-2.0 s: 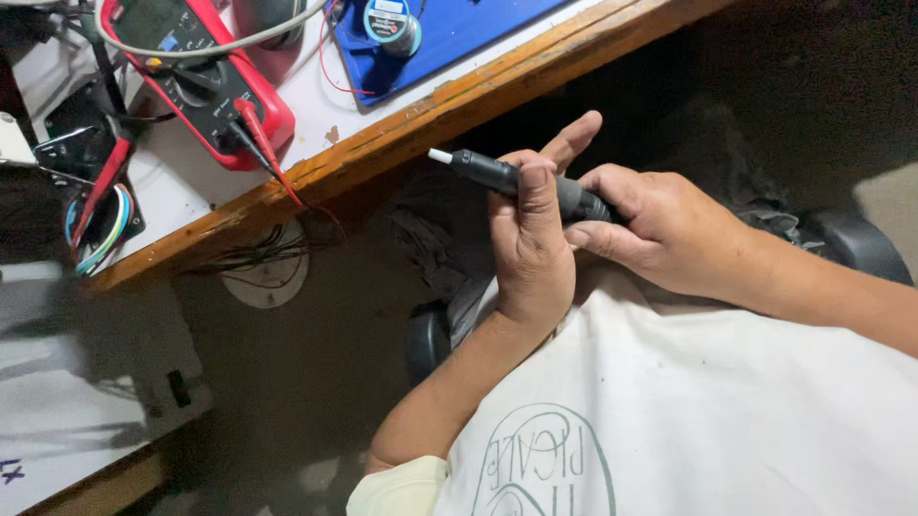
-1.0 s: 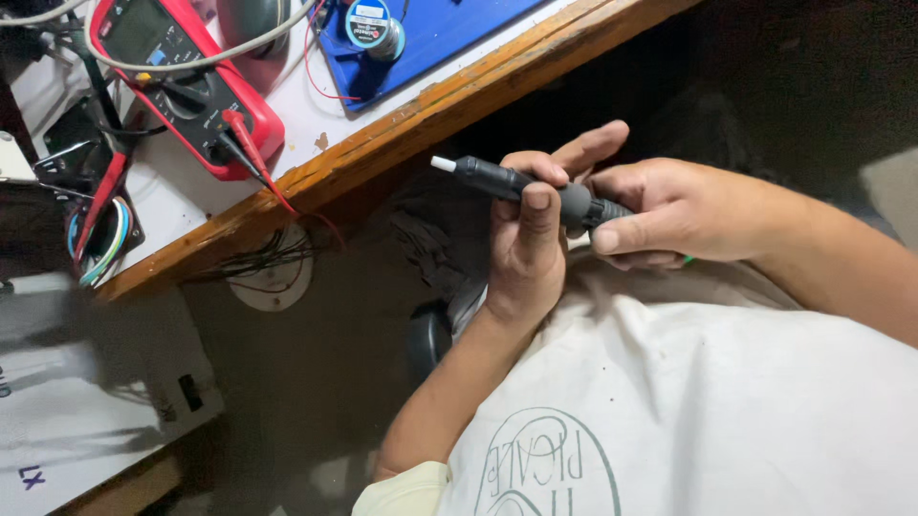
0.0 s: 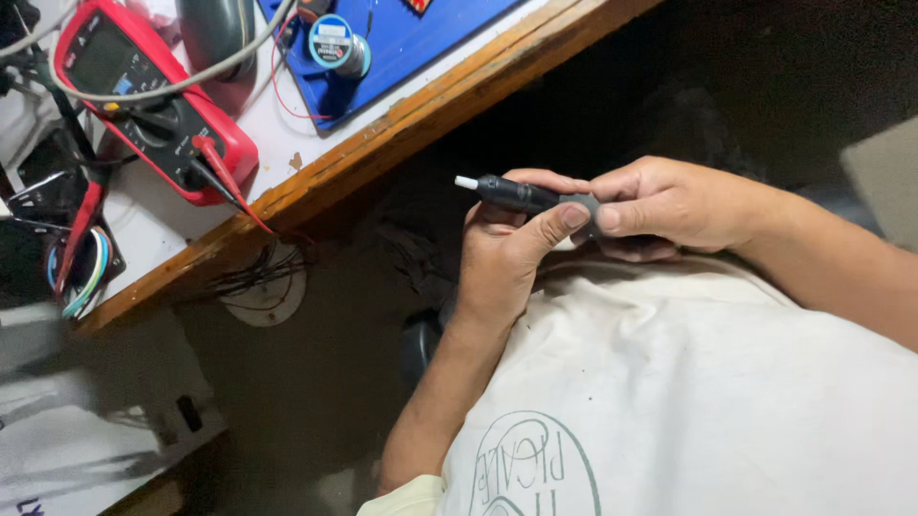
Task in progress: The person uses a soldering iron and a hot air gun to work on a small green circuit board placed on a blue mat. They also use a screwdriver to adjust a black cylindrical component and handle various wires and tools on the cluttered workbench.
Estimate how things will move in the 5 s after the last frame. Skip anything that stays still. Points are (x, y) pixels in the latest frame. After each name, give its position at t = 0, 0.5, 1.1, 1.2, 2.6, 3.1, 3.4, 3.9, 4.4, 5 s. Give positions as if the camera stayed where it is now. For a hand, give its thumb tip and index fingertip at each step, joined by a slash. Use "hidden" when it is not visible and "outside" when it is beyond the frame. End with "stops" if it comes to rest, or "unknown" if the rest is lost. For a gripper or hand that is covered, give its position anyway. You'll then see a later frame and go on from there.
black desoldering pump with green plunger: (577, 214) (725, 76) outside outside outside outside outside outside outside outside
left hand: (587, 218)/(576, 199) (658, 127)/(662, 67) outside outside outside outside outside outside outside outside
right hand: (600, 231)/(602, 250) (840, 47)/(770, 42) unknown

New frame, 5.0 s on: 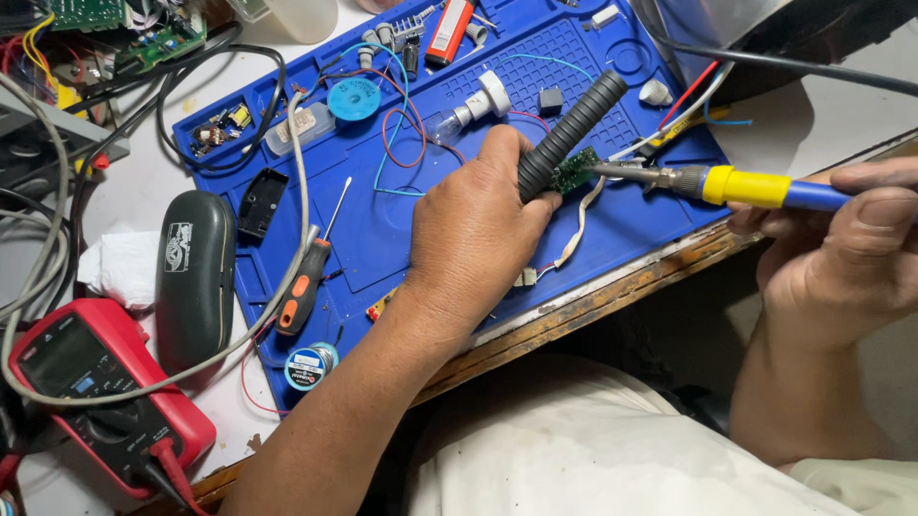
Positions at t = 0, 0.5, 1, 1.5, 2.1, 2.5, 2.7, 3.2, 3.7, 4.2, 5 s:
black desoldering pump with green plunger: (534, 172) (532, 170) (530, 168) (535, 169) (536, 167) (535, 171) (535, 164) (544, 166) (541, 167) (527, 159) (513, 196)
blue and yellow soldering iron: (749, 188) (741, 193) (725, 193) (720, 194) (716, 206) (710, 211) (709, 210) (722, 205) stops
small green circuit board: (572, 171) (573, 166) (571, 163) (571, 166) (574, 167) (576, 171) (575, 172) (581, 173) (582, 170) (597, 176) (607, 191)
left hand: (558, 208)/(526, 179) (557, 202)/(527, 177) (558, 195)/(525, 176) (564, 197)/(528, 169) (567, 197)/(528, 173) (571, 201)/(531, 178) (577, 198)/(534, 172) (566, 205)/(544, 168) (568, 206)/(540, 173) (589, 195)/(551, 154) (563, 232)/(565, 195)
right hand: (895, 203)/(835, 195) (869, 210)/(830, 199) (838, 212)/(818, 202) (826, 209)/(808, 208) (815, 229)/(801, 222) (802, 244)/(789, 229) (797, 242)/(782, 231) (825, 227)/(808, 220) (832, 233)/(811, 223) (822, 231)/(805, 223) (817, 219)/(803, 215)

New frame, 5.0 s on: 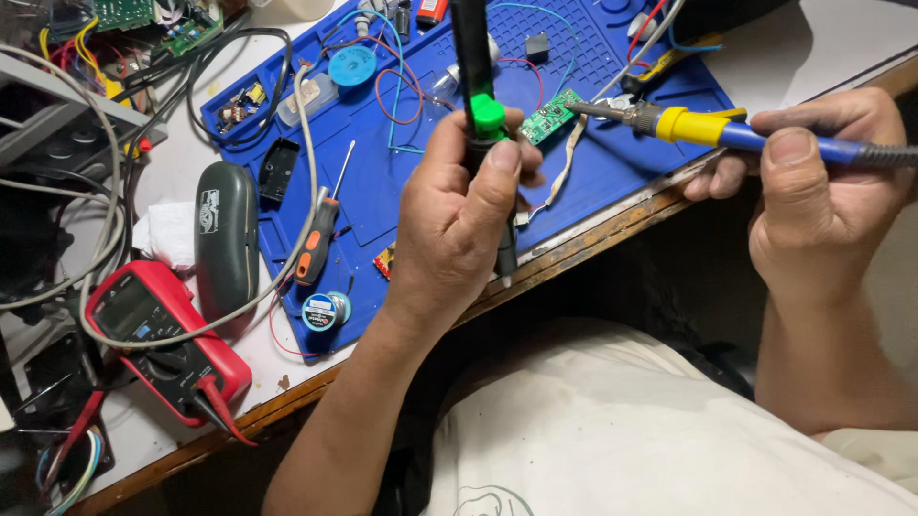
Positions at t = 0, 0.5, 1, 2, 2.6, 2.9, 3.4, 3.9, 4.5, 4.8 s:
black desoldering pump with green plunger: (488, 140) (490, 88) (531, 52) (412, 130) (365, 153) stops
blue and yellow soldering iron: (696, 128) (696, 129) (695, 131) (693, 131) (693, 124) (690, 126) (703, 123) (690, 134) (676, 159) (675, 157)
left hand: (513, 157)/(524, 128) (512, 123)/(488, 71) (517, 33)/(504, 40) (417, 157)/(407, 140) (545, 152)/(511, 143) (547, 156)/(510, 148) (546, 158)/(513, 148) stops
right hand: (783, 132)/(779, 134) (783, 140)/(780, 137) (781, 141)/(781, 137) (778, 143)/(781, 136) (788, 134)/(788, 128) (779, 132)/(786, 126) (798, 128)/(799, 126) (781, 146)/(784, 140) (756, 190)/(752, 171) (757, 181)/(751, 169)

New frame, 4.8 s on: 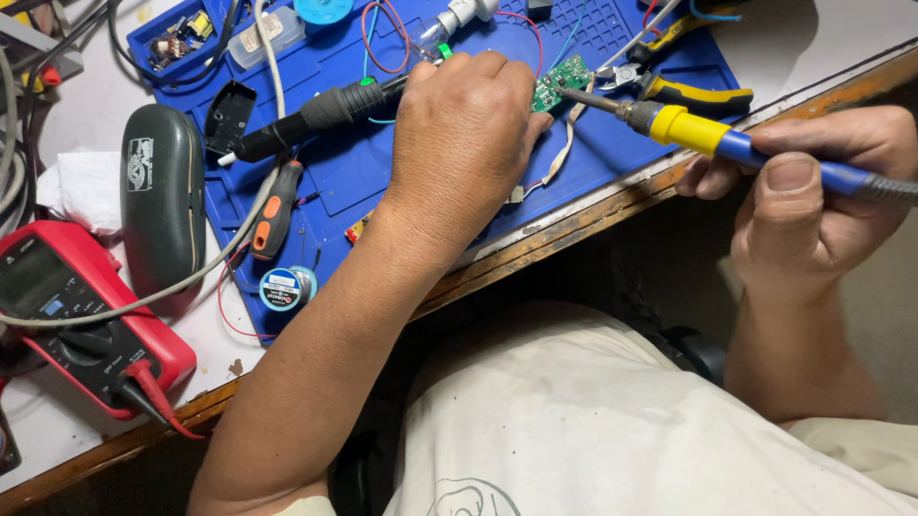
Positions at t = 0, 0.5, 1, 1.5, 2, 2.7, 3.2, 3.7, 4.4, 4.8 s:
blue and yellow soldering iron: (694, 132) (693, 130) (716, 118) (700, 122) (690, 91) (721, 93) (716, 95) (752, 83) (725, 81) (713, 78)
left hand: (546, 134)/(515, 113) (547, 134)/(516, 115) (547, 132)/(516, 114) (547, 132)/(517, 114) (549, 119)/(514, 110) (548, 121)/(510, 111) (548, 122)/(510, 111) (543, 99)/(513, 109) (544, 120)/(516, 93) (544, 117)/(508, 98)
right hand: (788, 161)/(769, 150) (785, 160)/(764, 149) (816, 146)/(805, 134) (789, 153)/(762, 134) (762, 108)/(767, 99) (847, 91)/(808, 97) (841, 88)/(806, 94) (916, 75)/(841, 85) (872, 60)/(841, 70) (853, 63)/(827, 68)

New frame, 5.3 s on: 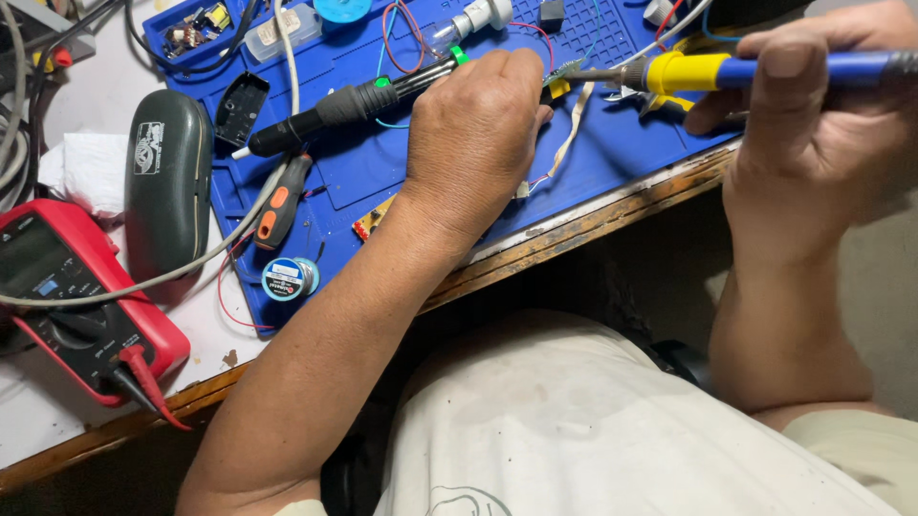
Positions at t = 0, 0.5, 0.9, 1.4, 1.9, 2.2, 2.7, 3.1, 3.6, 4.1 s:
blue and yellow soldering iron: (690, 73) (661, 19) (719, 62) (715, 67) (691, 24) (721, 41) (702, 59) (699, 68) (698, 69) (699, 57)
left hand: (551, 129)/(520, 106) (550, 124)/(514, 104) (526, 107)/(529, 109) (525, 111)/(532, 112) (520, 99)/(520, 99) (528, 106)/(512, 97) stops
right hand: (796, 44)/(778, 58) outside/(716, 63) (870, 23)/(822, 41) (859, 22)/(824, 43) outside/(745, 22) (816, 33)/(786, 34) (842, 8)/(777, 39) (845, 13)/(780, 47) (839, 11)/(777, 46) (836, 7)/(773, 50)

